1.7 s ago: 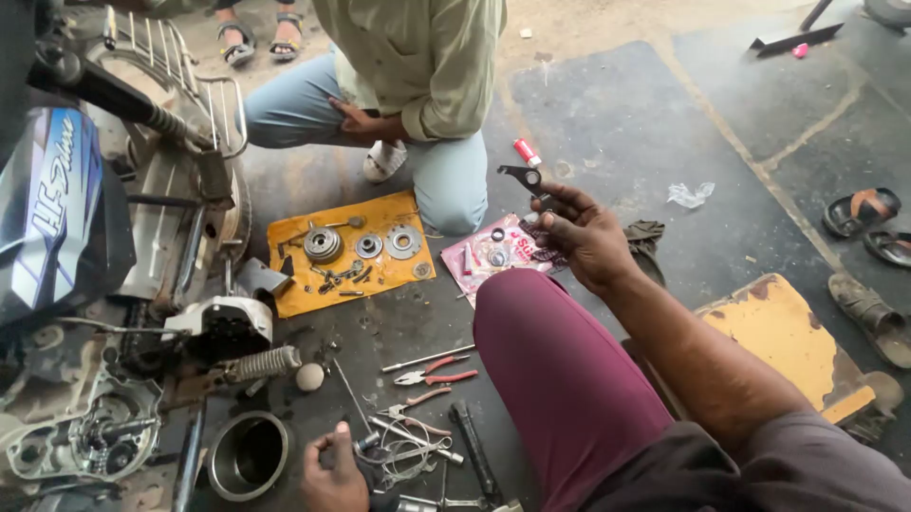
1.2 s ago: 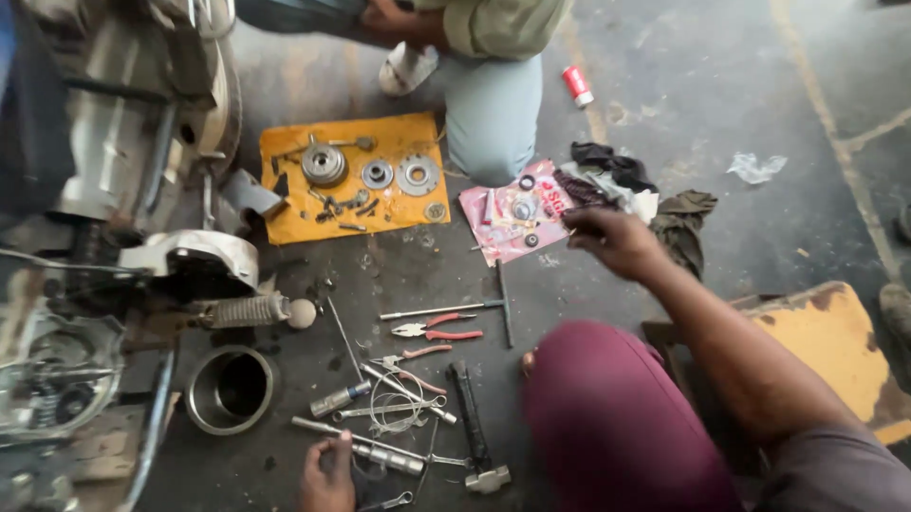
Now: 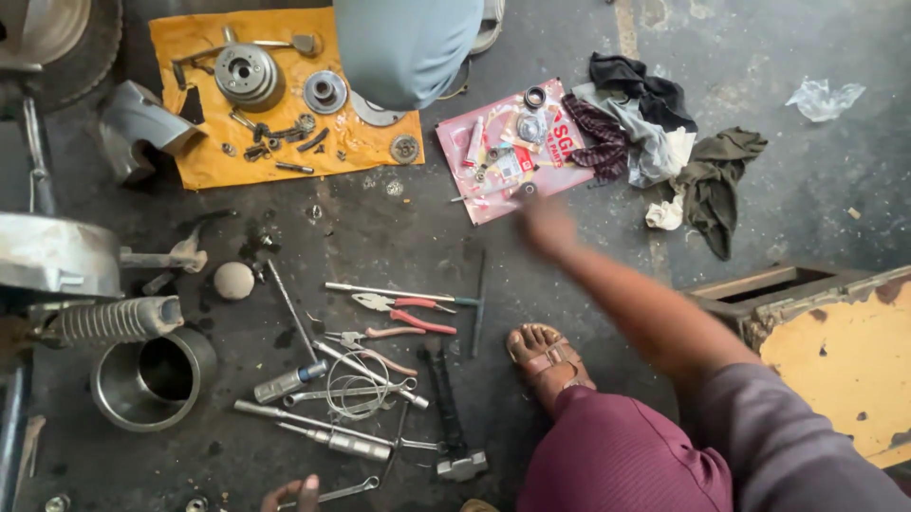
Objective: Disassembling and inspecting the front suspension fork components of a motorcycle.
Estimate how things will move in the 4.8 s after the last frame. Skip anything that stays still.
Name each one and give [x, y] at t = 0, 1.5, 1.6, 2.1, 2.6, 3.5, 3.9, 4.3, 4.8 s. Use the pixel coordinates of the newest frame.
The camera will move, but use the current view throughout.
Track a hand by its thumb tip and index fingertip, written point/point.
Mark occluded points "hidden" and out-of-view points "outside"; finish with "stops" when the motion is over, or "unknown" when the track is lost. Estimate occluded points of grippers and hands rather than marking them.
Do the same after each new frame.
dark grey rag: hidden [362, 259] [353, 277] [392, 319] [377, 336] [176, 442] [170, 508] outside outside
long silver ring spanner: [330, 496] [260, 496] stops
left hand: [314, 476]/[298, 485] [416, 322]/[405, 306] [336, 337]/[292, 321] [409, 327]/[396, 304] [378, 341]/[372, 322] [192, 486]/[183, 461] outside outside outside
right hand: [522, 215]/[519, 197] [355, 247]/[343, 226] [350, 260]/[335, 254] [354, 331]/[348, 328] [387, 332]/[338, 337] outside outside outside outside

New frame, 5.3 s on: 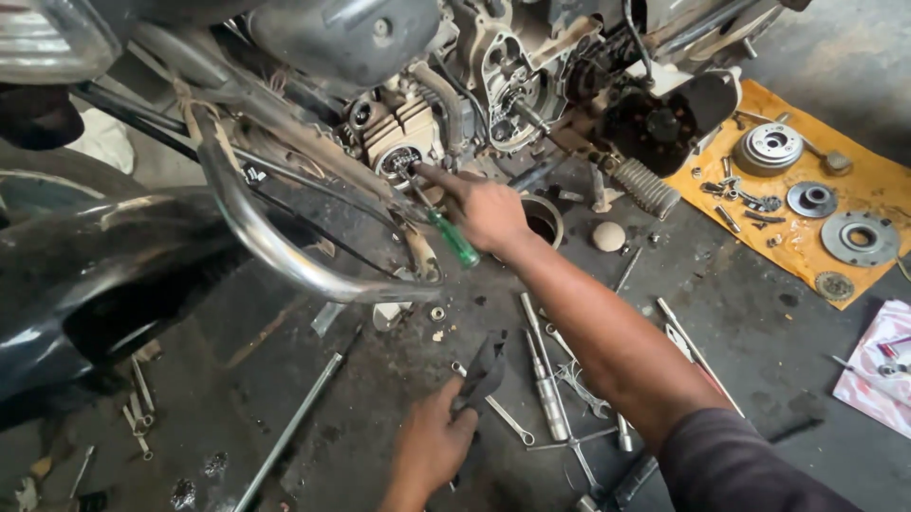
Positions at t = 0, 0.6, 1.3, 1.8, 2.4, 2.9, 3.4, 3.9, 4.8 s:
dark grey rag: [481, 375] [487, 373] [472, 385] [478, 368] [484, 365] [492, 365] [530, 381] [559, 418] hidden
left hand: [470, 411]/[459, 373] [474, 416]/[462, 376] [463, 422]/[447, 384] [472, 408]/[455, 376] [476, 396]/[462, 366] [485, 398]/[468, 368] [518, 418]/[503, 375] [529, 464]/[525, 408] unknown
right hand: [443, 196]/[416, 159] [442, 199]/[414, 154] [551, 96]/[547, 124] [501, 98]/[509, 132] [514, 176]/[511, 130] [511, 171]/[500, 131] [511, 170]/[504, 125] [525, 158]/[515, 124] [525, 155]/[533, 106]

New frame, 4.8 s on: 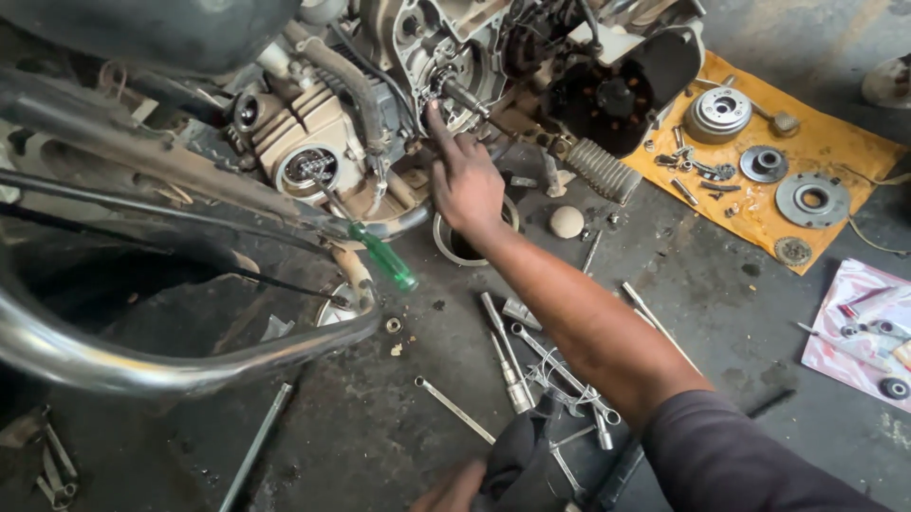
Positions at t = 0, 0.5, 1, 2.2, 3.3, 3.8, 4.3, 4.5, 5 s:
dark grey rag: hidden hidden [483, 442] [446, 411] [444, 391] [400, 365] hidden hidden hidden
black rubber fork oil seal: hidden hidden hidden hidden hidden hidden hidden [864, 305] outside
right hand: [436, 163]/[433, 107] [429, 165]/[418, 108] [437, 158]/[431, 111] [433, 91]/[438, 127] [355, 276]/[365, 240] [443, 399]/[424, 362] [737, 468]/[698, 455] outside outside

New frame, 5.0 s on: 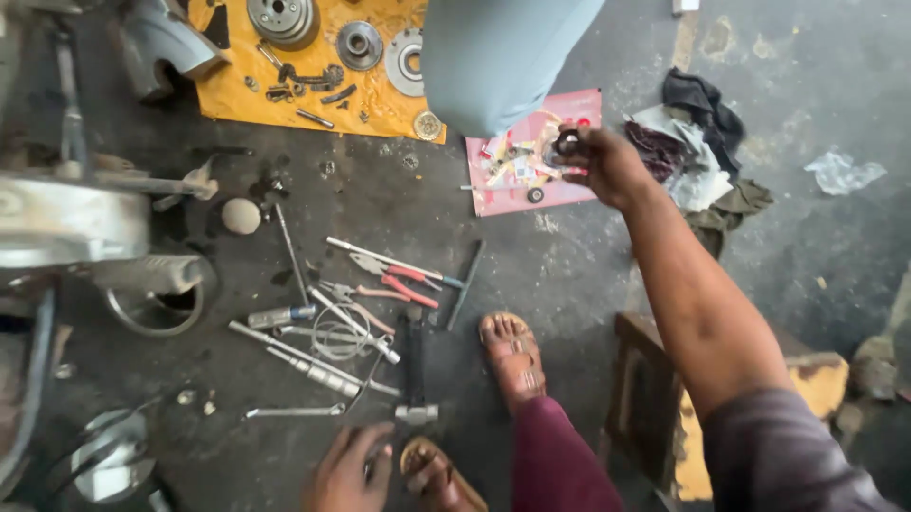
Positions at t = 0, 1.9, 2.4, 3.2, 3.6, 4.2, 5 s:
black rubber fork oil seal: [568, 142] hidden hidden outside outside outside outside
brown stool with worn yellow top: [726, 412] [726, 412] [726, 412] outside outside outside outside
left hand: [389, 448]/[388, 421] outside outside outside outside outside outside

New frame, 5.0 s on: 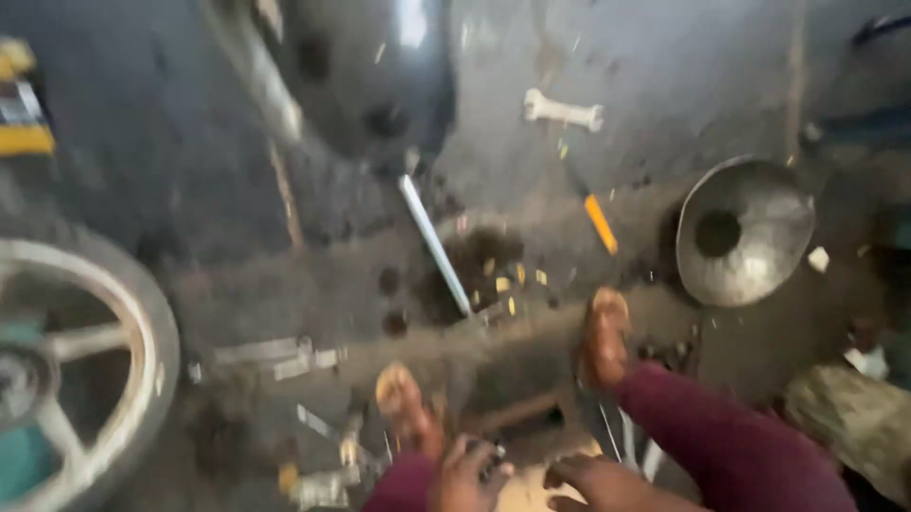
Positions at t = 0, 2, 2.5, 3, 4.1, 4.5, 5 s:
black rubber fork oil seal: [491, 462] [697, 448] [697, 448] hidden [731, 283] [750, 303] [735, 316]
brown stool with worn yellow top: [538, 455] [556, 503] [556, 503] hidden hidden hidden hidden
metal outer fork tube: hidden [647, 467] [630, 484] [721, 447] [598, 268] [612, 287] [614, 289]
right hand: [553, 501]/[549, 483] [660, 492]/[682, 488] outside [745, 502]/[779, 487] [787, 308]/[773, 259] [814, 318]/[798, 288] [780, 316]/[776, 302]

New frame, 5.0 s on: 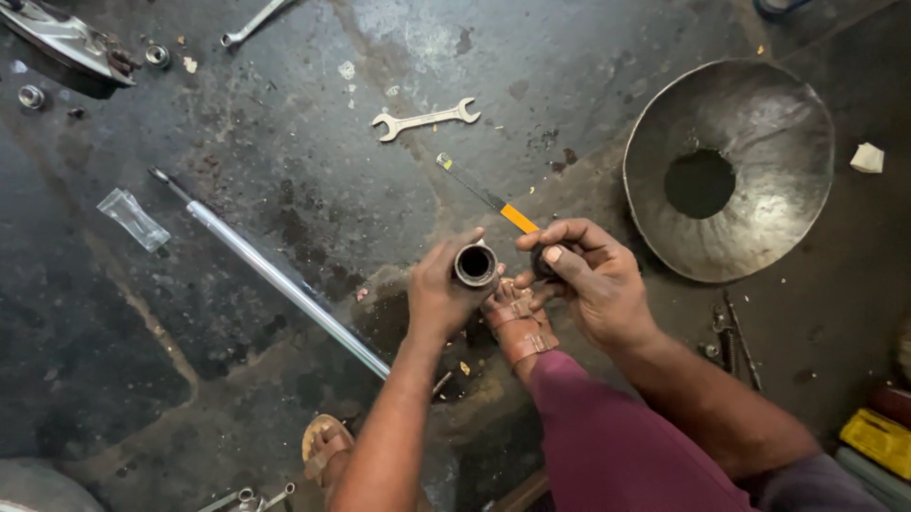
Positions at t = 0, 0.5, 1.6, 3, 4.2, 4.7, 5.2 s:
black rubber fork oil seal: [552, 260] [555, 259] [518, 247] [479, 242] hidden hidden hidden
metal outer fork tube: [475, 266] [472, 264] [477, 263] [475, 255] [459, 218] [463, 239] [451, 248]
left hand: [500, 273]/[478, 229] [499, 270]/[475, 227] [495, 275]/[476, 229] [497, 267]/[466, 214] [486, 233]/[453, 211] [481, 248]/[452, 229] [466, 257]/[444, 231]
right hand: [556, 251]/[546, 238] [563, 248]/[553, 236] [514, 281]/[522, 206] [485, 274]/[469, 239] unknown

